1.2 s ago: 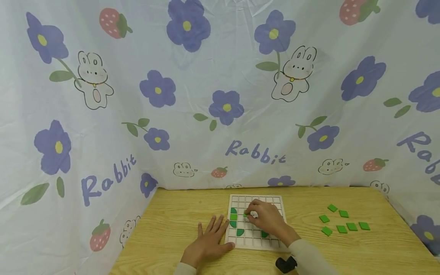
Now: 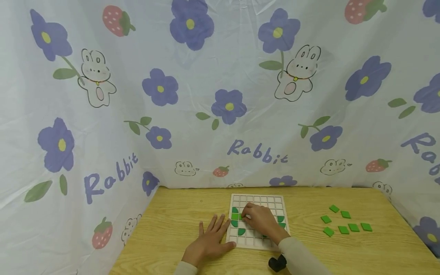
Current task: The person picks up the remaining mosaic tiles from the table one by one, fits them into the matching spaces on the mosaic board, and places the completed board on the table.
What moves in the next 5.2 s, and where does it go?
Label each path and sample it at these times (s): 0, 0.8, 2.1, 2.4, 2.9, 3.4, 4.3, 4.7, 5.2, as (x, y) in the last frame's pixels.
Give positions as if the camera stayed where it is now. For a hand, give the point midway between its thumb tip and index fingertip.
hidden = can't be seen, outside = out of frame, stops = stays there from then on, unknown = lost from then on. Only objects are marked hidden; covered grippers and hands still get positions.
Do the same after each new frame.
right hand: (235, 217) (236, 217) (240, 214) (245, 213) (256, 212) (267, 210) (298, 210) (311, 211) (317, 213)

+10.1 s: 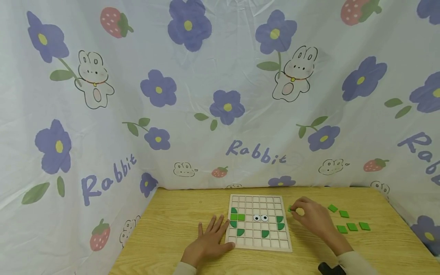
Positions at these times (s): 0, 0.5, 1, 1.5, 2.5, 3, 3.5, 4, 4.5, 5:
light green square tile: (291, 210) (282, 210) (274, 211) (265, 212) (252, 214) (249, 216) stops
right hand: (283, 211) (275, 211) (267, 212) (258, 213) (245, 215) (242, 216) stops

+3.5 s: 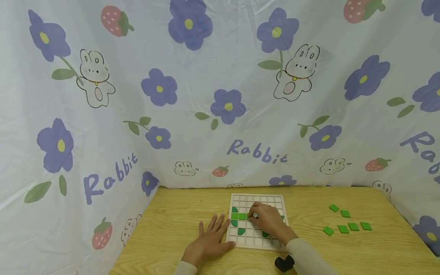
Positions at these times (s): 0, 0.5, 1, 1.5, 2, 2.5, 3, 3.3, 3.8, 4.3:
right hand: (242, 217) (242, 217) (242, 217) (243, 218) (246, 216) (255, 214) (269, 211) (279, 209) (296, 204) (312, 204)

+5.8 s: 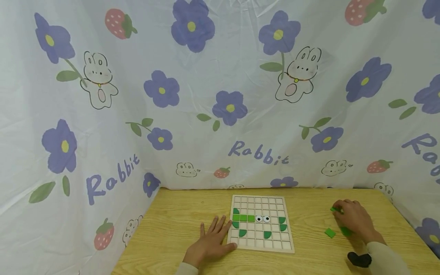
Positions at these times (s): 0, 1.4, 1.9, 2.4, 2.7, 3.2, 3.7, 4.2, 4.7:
light green square tile: (334, 210) (334, 211) (334, 211) (329, 210) (323, 209) (314, 209) (306, 210) (296, 209) (286, 209)
right hand: (325, 209) (324, 210) (324, 211) (317, 209) (312, 210) (304, 211) (296, 210) (287, 210) (277, 210)

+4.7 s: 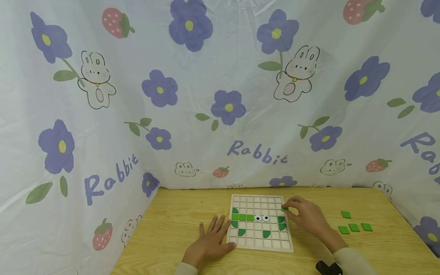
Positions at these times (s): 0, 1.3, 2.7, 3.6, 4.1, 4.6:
light green square tile: (285, 209) (273, 218) stops
right hand: (276, 209) (266, 219) (266, 220) (295, 218) (313, 221) (321, 225)

